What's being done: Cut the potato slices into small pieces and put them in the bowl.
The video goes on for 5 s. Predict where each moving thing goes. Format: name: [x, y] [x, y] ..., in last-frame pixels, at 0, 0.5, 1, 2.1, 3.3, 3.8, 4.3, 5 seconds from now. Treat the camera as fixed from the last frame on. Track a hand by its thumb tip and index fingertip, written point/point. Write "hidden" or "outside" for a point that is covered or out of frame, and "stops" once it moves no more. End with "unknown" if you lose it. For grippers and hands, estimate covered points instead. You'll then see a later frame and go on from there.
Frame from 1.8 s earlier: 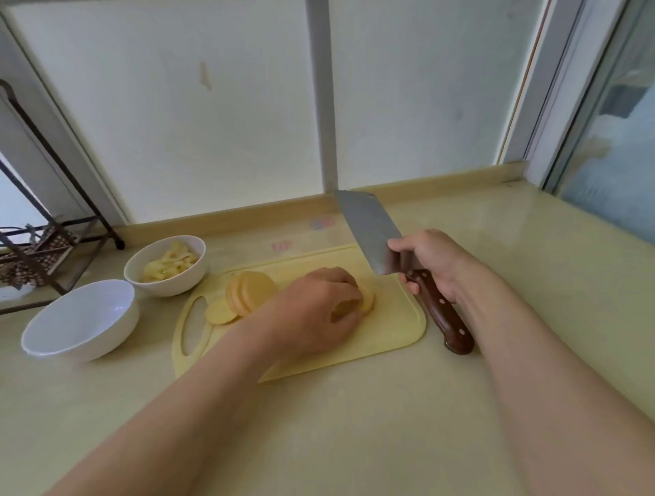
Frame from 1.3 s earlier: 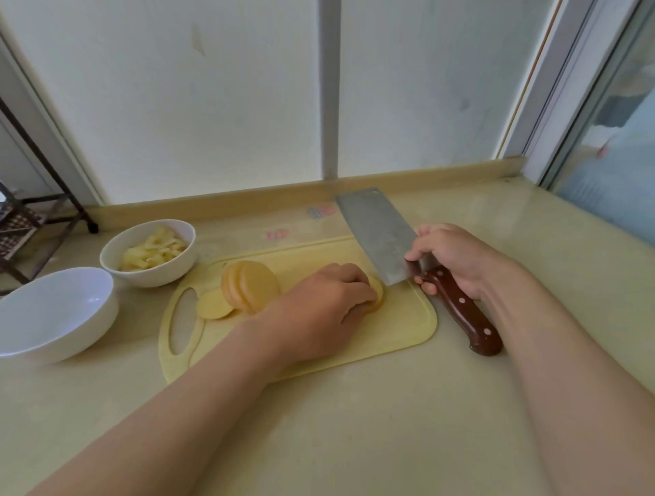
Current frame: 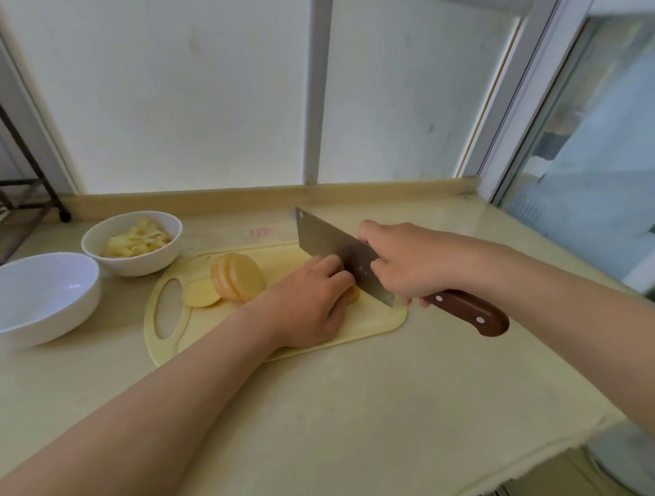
cleaver with brown wooden handle: [361, 266] [370, 272] [340, 251] [358, 272] [358, 269] [351, 275] [353, 282] [316, 258]
left hand: [350, 295]/[349, 290] [347, 295]/[345, 292] [340, 300]/[349, 297] [342, 298]/[342, 297] [329, 297]/[325, 308] [335, 296]/[333, 302] [335, 296]/[332, 302] [333, 299]/[338, 301]
right hand: [381, 259]/[368, 253] [388, 265]/[340, 222] [359, 251]/[317, 204] [374, 263]/[325, 219] [387, 263]/[336, 215] [373, 266]/[318, 221] [378, 274]/[318, 229] [343, 271]/[297, 220]

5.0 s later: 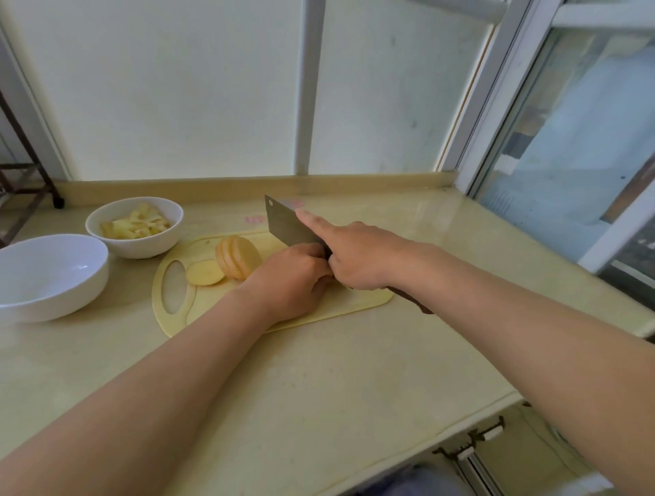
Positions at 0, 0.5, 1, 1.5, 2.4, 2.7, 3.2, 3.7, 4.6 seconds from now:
cleaver with brown wooden handle: [314, 239] [322, 241] [334, 247] [346, 260] [321, 243] [325, 246] [352, 249] [381, 252] [365, 258]
left hand: [329, 277]/[334, 279] [334, 275]/[338, 279] [326, 274]/[321, 286] [328, 272]/[319, 284] [325, 275]/[324, 283] [326, 275]/[325, 282] [325, 276]/[315, 287] [332, 277]/[332, 248] [330, 276]/[349, 248]
right hand: [339, 251]/[296, 204] [344, 248]/[303, 201] [357, 242]/[311, 195] [368, 252]/[318, 213] [344, 249]/[305, 202] [346, 251]/[305, 204] [376, 242]/[337, 190] [403, 252]/[379, 213] [379, 261]/[359, 223]

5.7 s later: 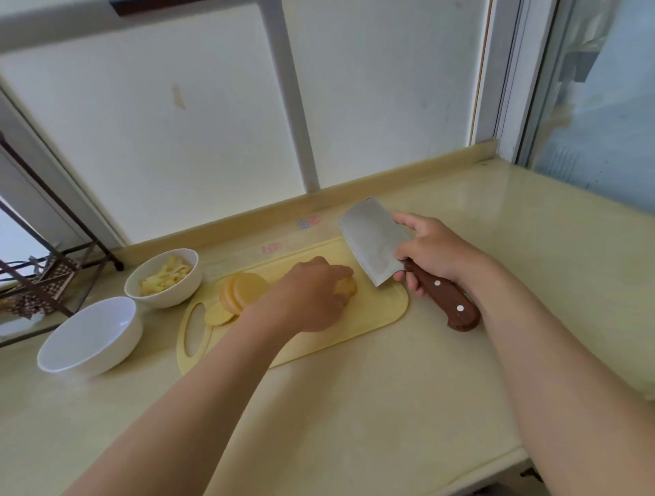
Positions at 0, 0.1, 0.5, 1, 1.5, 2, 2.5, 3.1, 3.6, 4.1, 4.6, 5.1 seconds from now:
cleaver with brown wooden handle: [386, 253] [383, 257] [377, 266] [372, 266] [376, 263] [372, 261] [358, 268] [344, 276] [345, 280] [334, 271] [338, 274] [336, 283]
potato slices: [345, 285] [345, 285] [333, 290] [334, 289] [345, 290] [351, 295] stops
left hand: [345, 291]/[352, 265] [346, 289]/[343, 269] [332, 305]/[325, 276] [330, 299]/[317, 300] [337, 307]/[343, 297] [337, 303]/[340, 303] [336, 302]/[337, 305] [335, 302]/[340, 304] [334, 302]/[337, 308] [326, 309]/[328, 316] stops
right hand: [404, 255]/[382, 216] [402, 258]/[380, 219] [396, 266]/[368, 227] [393, 266]/[359, 225] [398, 264]/[364, 224] [393, 263]/[353, 218] [375, 268]/[342, 217] [358, 278]/[321, 225] [359, 283]/[325, 229] [352, 273]/[324, 220] [356, 274]/[322, 218] [354, 286]/[319, 230]

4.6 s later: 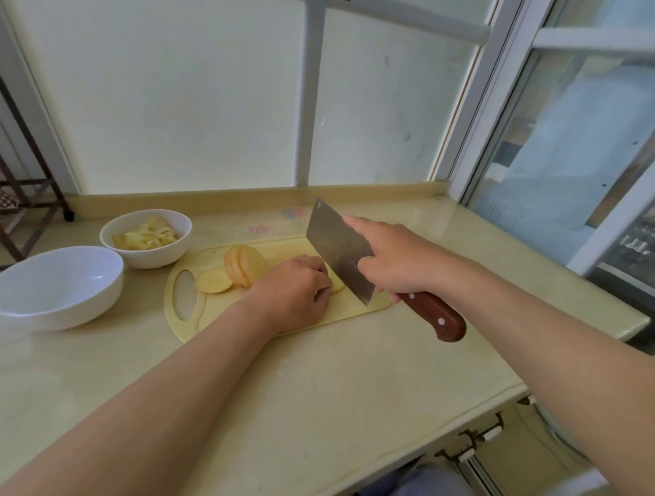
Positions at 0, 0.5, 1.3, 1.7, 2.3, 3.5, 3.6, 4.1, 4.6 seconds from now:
cleaver with brown wooden handle: [350, 259] [349, 266] [347, 274] [346, 265] [343, 267] [332, 270] [340, 279] [345, 266] [397, 289]
left hand: [326, 288]/[322, 297] [327, 287]/[323, 296] [325, 288]/[324, 296] [326, 288]/[318, 299] [323, 288]/[316, 301] [322, 289]/[319, 298] [322, 288]/[321, 297] [310, 278]/[310, 284] [324, 279]/[321, 257]
right hand: [370, 260]/[342, 208] [368, 270]/[339, 217] [362, 277]/[336, 230] [366, 266]/[338, 217] [363, 270]/[333, 218] [351, 275]/[324, 225] [355, 281]/[330, 231] [367, 266]/[338, 220] [417, 300]/[406, 256]

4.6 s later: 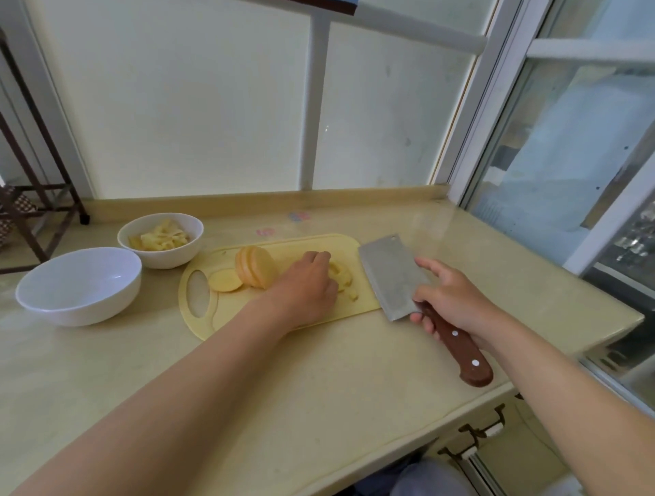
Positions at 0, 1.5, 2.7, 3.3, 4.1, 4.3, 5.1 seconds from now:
cleaver with brown wooden handle: [400, 287] [362, 290] [229, 220] [353, 216] [376, 243] [402, 245] [394, 266]
potato slices: [342, 279] hidden [180, 236] [164, 235] stops
left hand: [330, 278]/[327, 257] [355, 271]/[352, 266] [172, 212]/[184, 212] [255, 208]/[265, 204] [310, 230]/[330, 240] [329, 276]/[328, 267] [333, 281]/[337, 269]
right hand: [419, 297]/[409, 256] [375, 286]/[362, 256] [254, 221]/[245, 221] [371, 219]/[356, 204] [395, 249]/[384, 228] [420, 248]/[409, 225] [414, 261]/[394, 240]

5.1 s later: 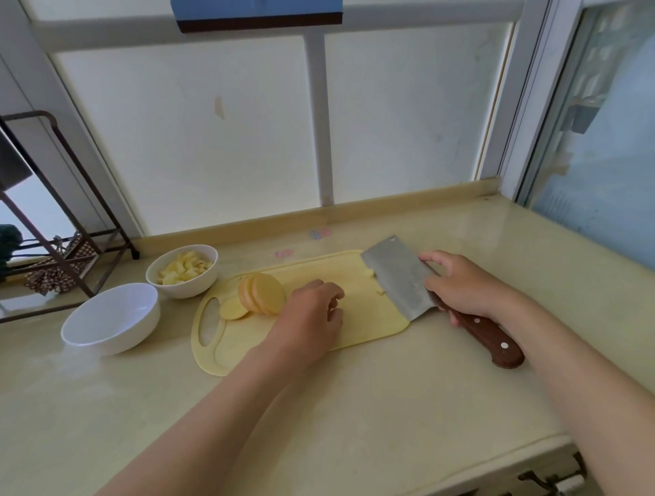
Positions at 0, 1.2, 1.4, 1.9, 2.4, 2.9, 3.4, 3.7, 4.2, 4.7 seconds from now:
cleaver with brown wooden handle: [411, 284] [380, 308] [381, 309] [360, 291] [219, 282] [210, 278] [221, 274] [220, 274] [319, 265] [330, 275]
left hand: [336, 306]/[343, 292] [359, 298]/[359, 287] [361, 296]/[365, 286] [353, 255]/[348, 228] [222, 265]/[203, 218] [200, 252]/[179, 224] [206, 261]/[191, 226] [190, 252]/[174, 225] [244, 271]/[245, 237] [277, 317]/[290, 261]
right hand: [433, 279]/[412, 255] [401, 301]/[391, 284] [404, 303]/[391, 289] [382, 287]/[365, 260] [241, 275]/[223, 255] [229, 269]/[214, 252] [242, 266]/[228, 250] [243, 266]/[228, 246] [337, 265]/[328, 247] [350, 276]/[337, 256]

